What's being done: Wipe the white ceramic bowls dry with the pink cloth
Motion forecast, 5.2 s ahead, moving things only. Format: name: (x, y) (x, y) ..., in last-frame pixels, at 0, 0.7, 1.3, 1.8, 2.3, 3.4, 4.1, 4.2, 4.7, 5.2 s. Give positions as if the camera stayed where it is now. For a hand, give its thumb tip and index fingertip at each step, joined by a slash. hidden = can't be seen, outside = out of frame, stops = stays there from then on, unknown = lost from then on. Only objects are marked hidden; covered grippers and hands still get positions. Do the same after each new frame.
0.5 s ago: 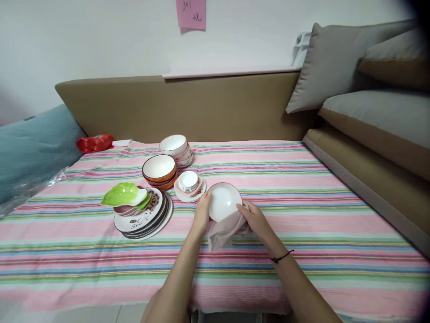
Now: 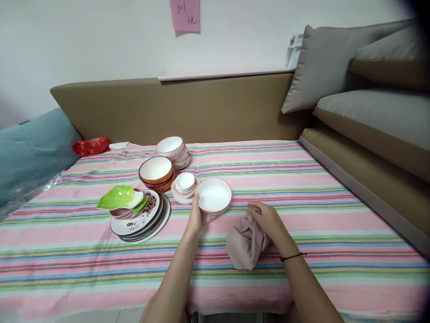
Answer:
white ceramic bowl with red rim: (214, 196) (231, 190) (298, 185) (288, 187) (264, 165) stops
white ceramic bowl with red rim: (170, 146) (170, 146) (170, 146) (170, 146) (170, 146) (170, 146) (172, 151) (172, 151) (172, 151) (183, 147)
left hand: (199, 193)/(205, 190) (209, 191)/(218, 191) (208, 190)/(218, 193) (220, 202)/(221, 205) (225, 214)/(228, 217) (204, 210)/(208, 225) (205, 214)/(210, 225) (205, 215)/(210, 225) (206, 214)/(209, 226) (197, 199)/(203, 206)
right hand: (248, 206)/(245, 203) (250, 188)/(236, 189) (304, 190)/(298, 187) (296, 195)/(296, 191) (273, 168)/(272, 166) (191, 159)/(192, 159) (176, 150)/(181, 151) (177, 149)/(181, 151) (175, 146)/(179, 147) (196, 153)/(192, 151)

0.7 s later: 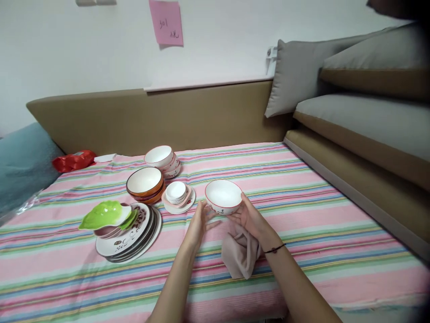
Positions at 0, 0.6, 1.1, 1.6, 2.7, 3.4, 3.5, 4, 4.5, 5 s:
white ceramic bowl with red rim: (223, 196) (287, 186) (278, 188) (254, 168) stops
white ceramic bowl with red rim: (159, 156) (159, 156) (159, 156) (159, 156) (159, 156) (162, 161) (162, 161) (162, 161) (172, 157) (219, 208)
left hand: (200, 199)/(211, 198) (200, 199)/(210, 201) (212, 209)/(214, 213) (219, 222)/(222, 224) (197, 219)/(202, 235) (198, 224)/(205, 235) (198, 224)/(205, 235) (199, 224)/(203, 235) (189, 209)/(196, 216) (192, 205)/(202, 201)
right hand: (241, 193)/(228, 195) (292, 190)/(287, 187) (286, 195)/(286, 191) (262, 170)/(262, 168) (181, 169)/(182, 168) (166, 159)/(171, 160) (167, 159)/(171, 160) (164, 156)/(169, 157) (185, 162)/(182, 160) (235, 211)/(230, 199)

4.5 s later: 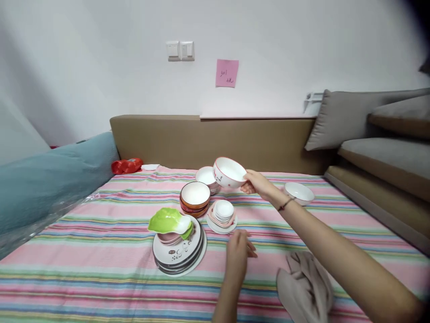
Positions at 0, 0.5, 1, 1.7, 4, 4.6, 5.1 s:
pink cloth: (304, 286) (304, 286) (304, 286) (307, 288) (311, 272) (307, 264) (305, 259)
white ceramic bowl with red rim: (230, 173) (275, 233) (279, 242) (288, 238) (283, 224) (277, 238) (287, 249)
left hand: (247, 227)/(250, 236) (250, 224)/(253, 221) (264, 237)/(261, 239) (291, 250)/(283, 232) (265, 228)/(258, 227) (268, 245)/(259, 231) (270, 254)/(273, 228)
right hand: (242, 179)/(238, 177) (297, 240)/(284, 225) (298, 241)/(286, 227) (310, 258)/(324, 269) unknown

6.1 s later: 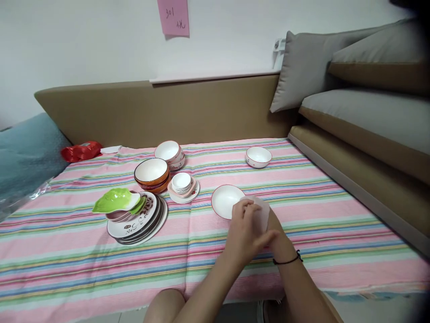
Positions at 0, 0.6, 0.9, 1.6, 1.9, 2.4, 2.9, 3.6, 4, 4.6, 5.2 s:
pink cloth: (258, 213) (266, 250) (270, 231) (250, 229) (251, 227) (246, 212) (257, 226) (241, 215) (266, 212) (256, 205) (242, 201)
left hand: (271, 226)/(262, 210) (261, 220)/(261, 205) (241, 209)/(239, 217) (239, 209)/(244, 212) (231, 201)/(233, 204) (247, 204)/(246, 210) (238, 204)/(237, 207) (229, 194)/(234, 197) (218, 202)/(214, 200) (222, 209)/(224, 201) (213, 201)/(224, 202)
right hand: (239, 213)/(236, 212) (264, 245)/(273, 246) (279, 217)/(275, 219) (274, 224)/(272, 225) (274, 202)/(272, 200) (250, 213)/(244, 195) (256, 210)/(252, 205) (231, 212)/(229, 190) (276, 189)/(252, 190) (263, 186)/(258, 183) (230, 221)/(220, 207)

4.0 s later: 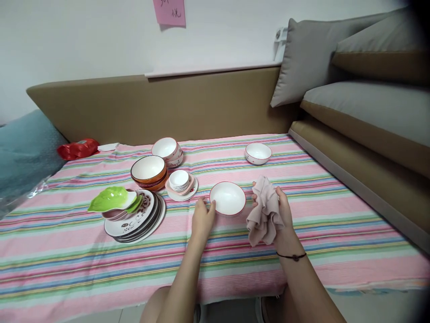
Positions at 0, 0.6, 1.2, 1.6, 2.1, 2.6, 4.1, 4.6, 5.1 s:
pink cloth: (264, 211) (254, 203) (239, 200) (241, 209) (226, 209) (247, 211) (226, 215) (244, 215) (230, 218)
white ceramic bowl with red rim: (228, 198) (225, 194) (220, 201) (226, 207) (220, 208) (228, 208) (219, 208) (228, 207) (222, 208)
left hand: (216, 200)/(211, 197) (219, 208)/(222, 198) (211, 199)/(221, 200) (214, 202)/(222, 207) (214, 204)/(222, 207) (216, 205)/(222, 209) (212, 205)/(221, 205) (215, 205)/(226, 207) (216, 206)/(227, 207)
right hand: (275, 187)/(250, 188) (261, 184)/(256, 180) (227, 220)/(216, 206) (247, 198)/(238, 184) (230, 210)/(222, 192) (251, 192)/(240, 182) (229, 209)/(222, 192) (250, 196)/(242, 182) (232, 209)/(222, 194)

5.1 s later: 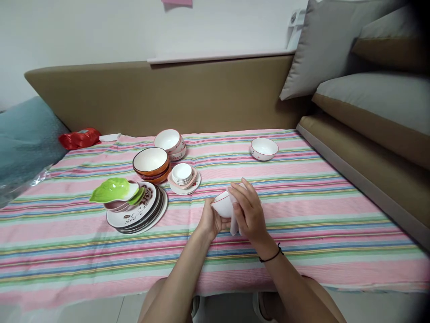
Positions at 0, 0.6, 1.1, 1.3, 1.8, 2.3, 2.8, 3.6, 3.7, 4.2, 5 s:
pink cloth: (234, 214) (253, 218) (242, 213) (249, 223) (250, 227) (248, 224) (238, 202) (237, 206) (231, 209) (229, 207) (230, 205)
white ceramic bowl with red rim: (225, 203) (233, 205) (227, 202) (232, 205) (237, 201) (235, 202) (230, 196) (227, 201) (224, 202) stops
left hand: (219, 201)/(230, 203) (219, 201)/(231, 203) (212, 197)/(225, 198) (211, 194)/(225, 195) (216, 191)/(228, 196) (235, 207)/(225, 192) (218, 193)/(222, 200) (220, 190)/(219, 201) (220, 190)/(220, 200) (218, 189)/(217, 200) (218, 188)/(216, 201)
right hand: (236, 205)/(227, 189) (260, 187)/(246, 179) (250, 196)/(245, 178) (258, 190)/(244, 181) (254, 189)/(244, 190) (254, 190)/(246, 192) (242, 185)/(239, 172) (241, 188)/(233, 178) (234, 193)/(227, 180) (232, 196)/(225, 186) (227, 199)/(225, 190)

